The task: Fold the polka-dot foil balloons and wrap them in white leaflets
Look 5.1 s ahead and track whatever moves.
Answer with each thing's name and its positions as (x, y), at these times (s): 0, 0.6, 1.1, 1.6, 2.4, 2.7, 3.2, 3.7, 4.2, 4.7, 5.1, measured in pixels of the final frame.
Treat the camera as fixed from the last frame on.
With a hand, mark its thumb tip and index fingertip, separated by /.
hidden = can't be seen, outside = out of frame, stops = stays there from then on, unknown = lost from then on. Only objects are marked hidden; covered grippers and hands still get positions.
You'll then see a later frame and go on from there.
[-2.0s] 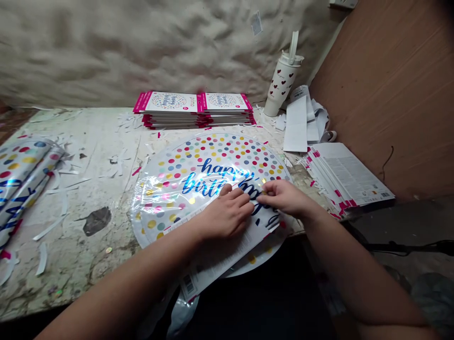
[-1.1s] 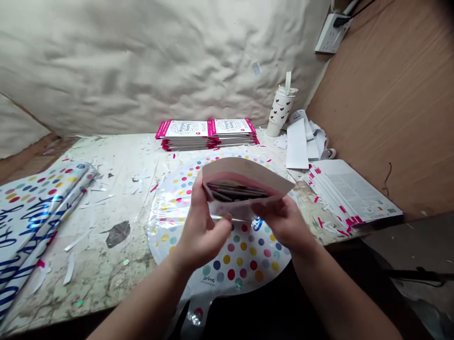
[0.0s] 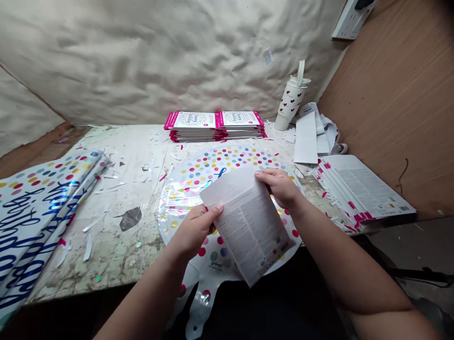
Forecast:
white and pink printed leaflet sleeve: (247, 225) (245, 231) (246, 231) (248, 196) (236, 204) (239, 204) (235, 200) (233, 202) (254, 118) (238, 116) (240, 117)
polka-dot foil birthday balloon: (209, 184) (209, 184) (209, 184) (209, 184) (209, 184) (209, 184) (209, 184) (209, 184) (209, 184) (209, 184) (229, 196)
left hand: (225, 206)/(227, 219) (234, 223)/(233, 245) (233, 221)/(235, 243) (236, 223)/(232, 210) (231, 231)/(234, 228) (215, 231)/(221, 228) (224, 220)/(227, 224) (222, 217)/(226, 225) (207, 199)/(224, 206) (229, 235)/(234, 228) (245, 272)/(245, 275)
right hand: (256, 174)/(258, 185) (238, 213)/(233, 216) (256, 216)/(251, 221) (260, 228)/(249, 205) (250, 228)/(248, 227) (254, 238)/(242, 226) (247, 236)/(236, 224) (250, 231)/(247, 235) (252, 136)/(248, 141) (234, 121)/(234, 128) (258, 224)/(254, 221)

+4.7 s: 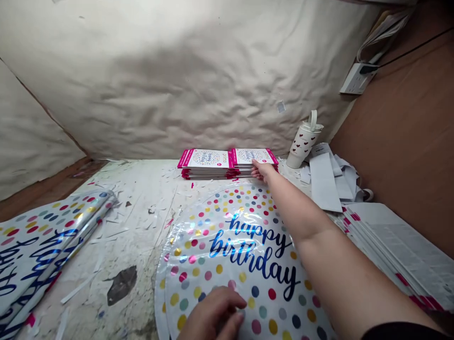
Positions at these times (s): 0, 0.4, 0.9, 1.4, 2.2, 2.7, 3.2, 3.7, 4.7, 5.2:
polka-dot foil birthday balloon: (245, 260) (252, 266) (258, 273) (253, 271) (257, 279) (257, 277) (253, 239) (250, 237) (249, 238) (215, 226)
left hand: (252, 333)/(257, 318) outside (246, 338)/(250, 339) outside outside (177, 310)/(199, 286) (197, 229)/(189, 240) (228, 281)/(220, 244) (279, 304)/(259, 250) unknown
right hand: (250, 162)/(249, 167) (292, 316)/(284, 307) outside outside/(305, 333) outside (346, 308)/(323, 281) (308, 230)/(315, 242) (309, 239)/(313, 221) (287, 235)/(306, 218) (192, 293)/(191, 261)

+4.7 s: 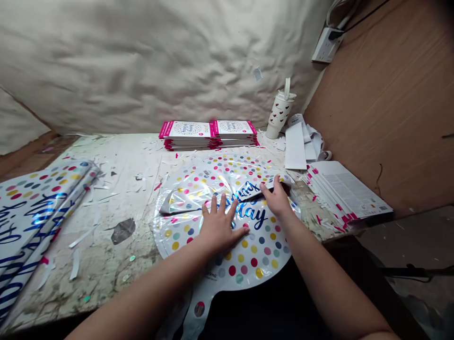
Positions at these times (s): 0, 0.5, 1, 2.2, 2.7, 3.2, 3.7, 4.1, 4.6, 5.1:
polka-dot foil birthday balloon: (227, 189) (198, 183) (195, 183) (224, 199) (231, 190) (229, 187) (223, 181) (218, 193) (218, 193) (225, 225)
right hand: (257, 184)/(274, 173) (182, 229)/(180, 211) (191, 211)/(188, 200) (234, 229)/(218, 223) (282, 169)/(283, 170) (284, 171)/(286, 171) (223, 211)/(211, 200) (221, 223)/(212, 221) (231, 225)/(219, 213) (260, 233)/(248, 232)

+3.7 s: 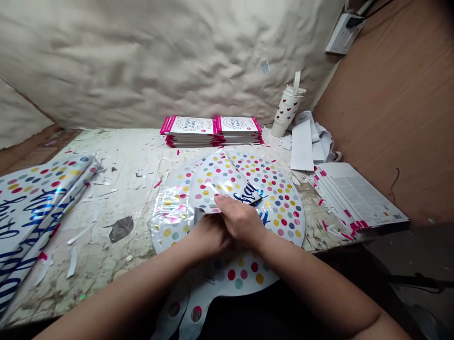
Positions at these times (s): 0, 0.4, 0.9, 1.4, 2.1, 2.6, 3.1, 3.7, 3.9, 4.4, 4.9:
polka-dot foil birthday balloon: (223, 182) (218, 194) (218, 195) (225, 228) (219, 207) (210, 209) (229, 229) (227, 207) (228, 207) (224, 208) (228, 202)
left hand: (235, 229)/(237, 219) (201, 267)/(207, 245) (201, 236)/(203, 240) (248, 213)/(254, 198) (209, 225)/(217, 204) (225, 246)/(223, 218) (223, 245)/(235, 222) (217, 215)/(211, 227) (220, 210)/(213, 218) (212, 214)/(207, 218) (217, 211)/(215, 205)
right hand: (222, 215)/(211, 202) (221, 226)/(211, 224) (231, 229)/(219, 215) (261, 238)/(249, 236) (250, 197)/(254, 204) (249, 216)/(238, 208) (262, 236)/(268, 201) (243, 202)/(242, 213) (238, 195)/(238, 196) (217, 219)/(217, 197) (395, 224)/(377, 202)

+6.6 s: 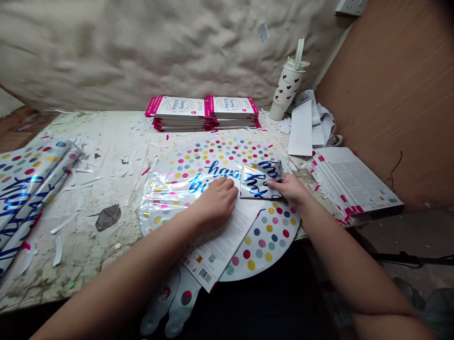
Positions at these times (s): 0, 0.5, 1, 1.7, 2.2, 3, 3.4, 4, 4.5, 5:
polka-dot foil birthday balloon: (261, 180) (256, 192) (246, 199) (236, 195) (223, 190) hidden hidden hidden hidden hidden
white and pink printed leaflet sleeve: (220, 241) (221, 243) (213, 255) (214, 238) (234, 181) (233, 241) (233, 242) (218, 203) (219, 211) (221, 199)
left hand: (235, 202)/(236, 202) (237, 204)/(237, 204) (235, 211)/(231, 212) (236, 198)/(231, 202) unknown
right hand: (264, 183)/(265, 178) (261, 195)/(257, 190) (250, 192)/(257, 189) (242, 200)/(239, 200) (246, 202)/(239, 188) (220, 215)/(215, 215) (226, 209)/(217, 204) (267, 235)/(268, 206) (243, 222)/(230, 215) (241, 234)/(235, 232)

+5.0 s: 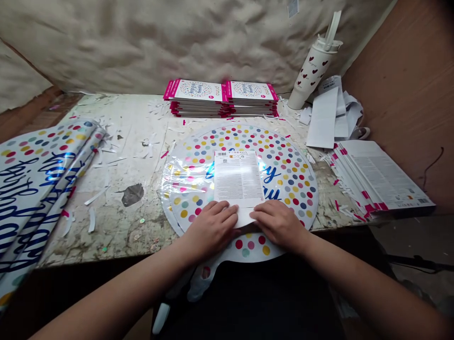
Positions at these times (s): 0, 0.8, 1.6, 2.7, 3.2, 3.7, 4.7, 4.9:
white and pink printed leaflet sleeve: (238, 184) (242, 181) (241, 184) (191, 132) (241, 44) (246, 81) (252, 89) (252, 89)
polka-dot foil birthday balloon: (266, 179) (266, 179) (266, 179) (266, 179) (266, 179) (266, 179) (242, 187) (243, 185)
left hand: (238, 229)/(239, 220) (225, 210)/(233, 206) (227, 202)/(232, 207) (182, 159)/(190, 168) (188, 152)/(204, 156) unknown
right hand: (256, 220)/(251, 217) (260, 210)/(253, 202) (255, 226)/(243, 211) (249, 168)/(221, 148) (248, 95)/(244, 100) (246, 90)/(242, 100) (246, 226)/(248, 234) (249, 213)/(254, 223)

